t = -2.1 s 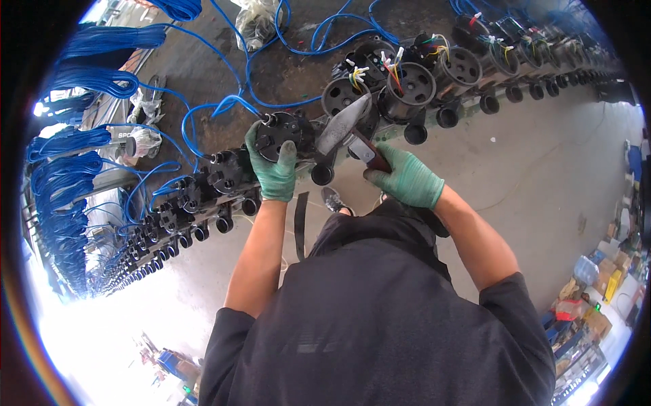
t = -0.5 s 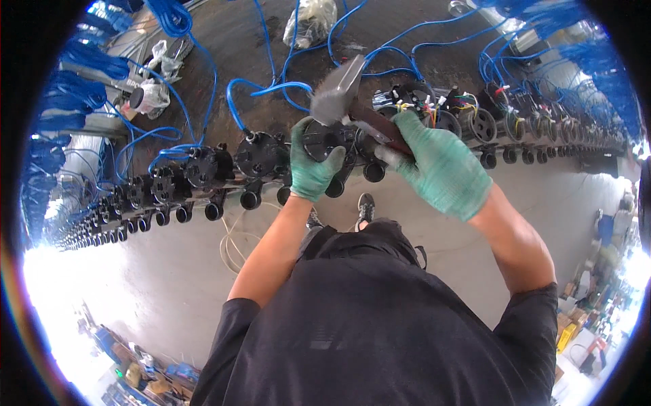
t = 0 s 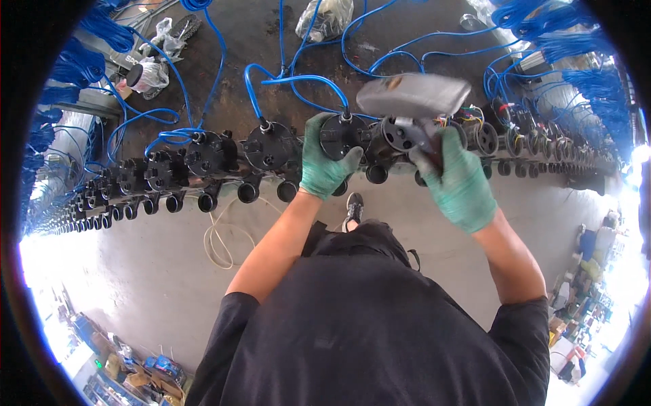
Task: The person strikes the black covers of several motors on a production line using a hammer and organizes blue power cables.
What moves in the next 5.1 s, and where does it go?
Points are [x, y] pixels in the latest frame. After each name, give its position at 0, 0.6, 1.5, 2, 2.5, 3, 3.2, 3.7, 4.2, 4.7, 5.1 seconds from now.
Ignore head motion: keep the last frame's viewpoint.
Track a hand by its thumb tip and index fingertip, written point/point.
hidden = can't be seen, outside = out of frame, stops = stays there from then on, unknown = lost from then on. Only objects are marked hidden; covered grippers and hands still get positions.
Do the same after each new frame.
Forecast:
steel hammer with brown handle: [425, 132] [364, 128] [532, 157] [533, 135] [537, 165] stops
pump motor with black cover: [342, 138] [337, 143] [356, 140] [345, 143] [347, 143] [348, 141] [345, 140] [387, 140] stops
black motor cover with blue cable: [394, 105] [394, 105] [394, 105] [394, 105] [393, 105] [398, 106] [393, 99] [398, 90] [368, 92] [381, 110] [390, 120]
left hand: [361, 152]/[335, 117] [362, 154]/[333, 117] [337, 130]/[323, 107] [335, 106]/[325, 122] [345, 107]/[334, 121] [355, 115]/[342, 120] [352, 116]/[337, 118] [374, 63]/[385, 72] [364, 68]/[376, 71] [386, 73]/[384, 76] [400, 91]/[392, 88]
right hand: [410, 161]/[424, 139] [383, 157]/[394, 135] [528, 168]/[536, 170] [527, 137]/[531, 130] [431, 95]/[418, 86] [414, 99]/[399, 92] [408, 92]/[395, 86] [425, 96]/[421, 62] [387, 134]/[400, 102] [381, 133]/[389, 112] [396, 138]/[397, 114]

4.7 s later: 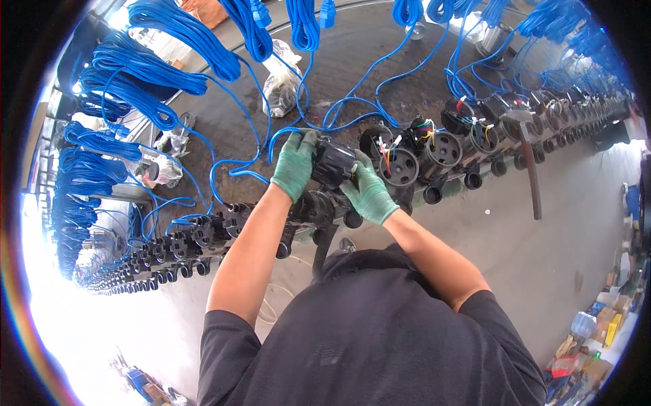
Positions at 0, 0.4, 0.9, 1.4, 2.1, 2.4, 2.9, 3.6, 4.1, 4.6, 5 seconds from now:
steel hammer with brown handle: [528, 152] [528, 152] [528, 152] [528, 152] [528, 152] [528, 152] [525, 137] [441, 178] [409, 189] [410, 187] [401, 196]
black motor cover with blue cable: [333, 163] [343, 169] [348, 168] [347, 169] [345, 172] [335, 172] [331, 175] [336, 173] stops
steel pump motor body: [334, 198] [334, 198] [334, 198] [334, 198] [359, 198] [358, 194] [360, 187] [362, 186] [360, 187] stops
left hand: [315, 133]/[319, 134] [334, 143]/[330, 141] [342, 155]/[338, 149] [346, 152]/[341, 158] [343, 156]/[338, 158] [340, 154]/[335, 159] [340, 153]/[334, 159] [349, 153]/[338, 157] [345, 154]/[335, 160] stops
right hand: [339, 183]/[343, 161] [352, 184]/[350, 161] [347, 171]/[353, 157] [345, 175]/[349, 154] [346, 180]/[344, 161] [342, 179]/[337, 165] [514, 119]/[522, 107] [453, 201]/[449, 193] [412, 214]/[411, 207] [418, 211]/[415, 203] [411, 221]/[410, 213]

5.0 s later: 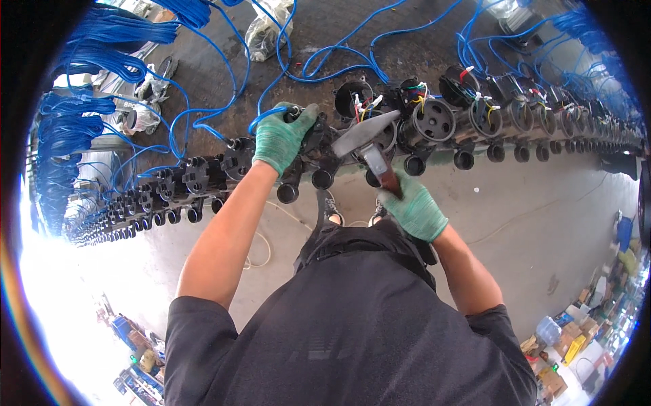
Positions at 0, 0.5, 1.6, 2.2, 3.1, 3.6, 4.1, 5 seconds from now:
steel hammer with brown handle: [377, 161] [383, 160] [363, 130] [375, 120] [334, 121] [327, 135] [375, 119] [538, 159]
black motor cover with blue cable: [305, 131] [307, 132] [312, 130] [312, 121] [313, 131] [310, 138] [319, 138] [306, 138]
steel pump motor body: [324, 152] [325, 153] [323, 153] [310, 158] [314, 163] [315, 168] [320, 165] [332, 152]
left hand: [316, 110]/[304, 116] [318, 110]/[305, 118] [320, 111]/[312, 113] [320, 100]/[329, 115] [336, 146]/[306, 114] [337, 151]/[307, 116] [305, 126]/[311, 116] [307, 124]/[304, 112]
right hand: [380, 194]/[382, 184] [382, 192]/[383, 181] [385, 165]/[395, 148] [389, 157]/[400, 141] [350, 156]/[366, 137] [347, 160]/[361, 142] [380, 158]/[399, 146] [526, 180]/[533, 179]

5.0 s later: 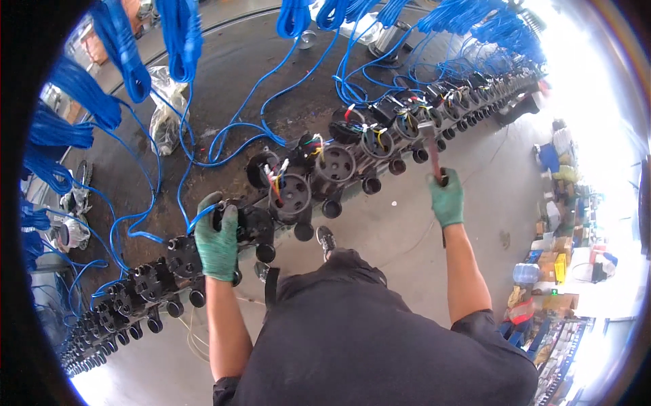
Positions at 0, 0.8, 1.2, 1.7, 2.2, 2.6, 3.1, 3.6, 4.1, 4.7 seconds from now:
steel hammer with brown handle: [433, 154] [446, 141] [442, 133] [387, 134] [253, 197] [272, 184] [455, 114] [455, 119] [464, 129] [464, 129]
black motor cover with blue cable: [230, 221] [166, 205] [208, 211] [232, 223] [233, 231] [235, 231] [223, 232] [220, 233] [241, 225] [241, 225]
steel pump motor body: [256, 226] [199, 224] [231, 232] [255, 229] [259, 240] [258, 238] [239, 242] [236, 233] [259, 230] [259, 230]
left hand: [227, 208]/[221, 198] [156, 177]/[160, 189] [202, 181]/[203, 190] [242, 219]/[205, 217] [255, 224]/[214, 226] [255, 225]/[213, 225] [240, 232]/[195, 230] [208, 227]/[193, 222] [239, 216]/[234, 211] [237, 152]/[253, 153]
right hand: [429, 177]/[435, 173] [445, 160]/[449, 146] [441, 151]/[444, 143] [383, 161]/[377, 143] [286, 201]/[281, 181] [301, 194]/[300, 177] [444, 131]/[452, 127] [452, 129]/[458, 125] [268, 151]/[270, 145] [275, 162]/[263, 140]

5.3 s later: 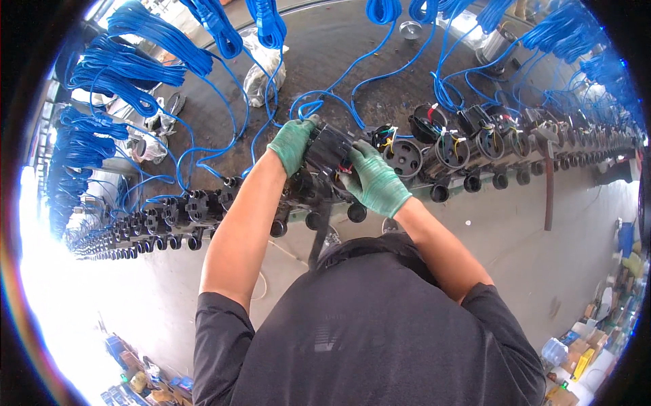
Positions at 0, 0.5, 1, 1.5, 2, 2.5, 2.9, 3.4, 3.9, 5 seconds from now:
steel hammer with brown handle: [549, 164] [549, 164] [549, 164] [549, 164] [549, 164] [549, 164] [549, 164] [548, 159] [511, 170] [401, 223]
black motor cover with blue cable: [328, 149] [331, 153] [339, 162] [345, 167] [354, 166] [350, 167] [342, 166] [339, 170] [347, 159] [366, 157]
steel pump motor body: [344, 184] [344, 184] [344, 184] [344, 184] [344, 184] [362, 191] [362, 185] [365, 179] [354, 183] [354, 189]
left hand: [317, 114]/[325, 127] [322, 117]/[327, 128] [335, 132]/[327, 134] [340, 137]/[329, 137] [353, 145]/[339, 146] [354, 147]/[342, 155] [353, 146]/[343, 155] [351, 149]/[342, 153] [358, 146]/[343, 149] [371, 140]/[358, 140]
right hand: [348, 175]/[348, 149] [341, 182]/[343, 158] [349, 186]/[357, 148] [376, 187]/[371, 169] [355, 173]/[355, 152] [355, 174]/[353, 157] [374, 164]/[370, 149] [544, 172]/[554, 164] [499, 188]/[500, 176] [417, 234]/[412, 217]

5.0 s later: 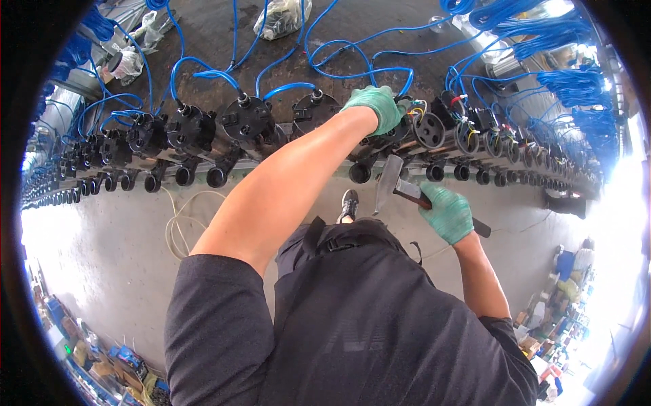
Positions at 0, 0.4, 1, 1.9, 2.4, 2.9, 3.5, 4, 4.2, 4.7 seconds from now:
steel hammer with brown handle: [411, 192] [412, 189] [460, 155] [453, 139] [416, 120] [450, 112] [451, 133] [536, 167] [533, 169] [543, 173]
black motor cover with blue cable: [392, 119] [391, 119] [388, 118] [388, 122] [385, 123] [387, 121] [382, 124] [359, 125] [355, 129] [367, 127]
steel pump motor body: [374, 147] [375, 149] [381, 147] [396, 142] [380, 138] [389, 136] [424, 137] [444, 144] [440, 143] [456, 136]
left hand: [406, 104]/[385, 101] [408, 104]/[385, 100] [407, 101]/[384, 104] [400, 140]/[379, 104] [404, 140]/[378, 104] [399, 133]/[378, 103] [373, 112]/[371, 103] [346, 106]/[350, 100] [343, 104]/[351, 102] [355, 108]/[359, 102]
right hand: [423, 206]/[422, 188] [425, 200]/[424, 183] [446, 177]/[450, 165] [446, 157]/[454, 146] [416, 145]/[424, 132] [438, 139]/[445, 131] [442, 157]/[449, 150] [517, 172]/[524, 176] [519, 174]/[526, 178] [431, 95]/[423, 86]

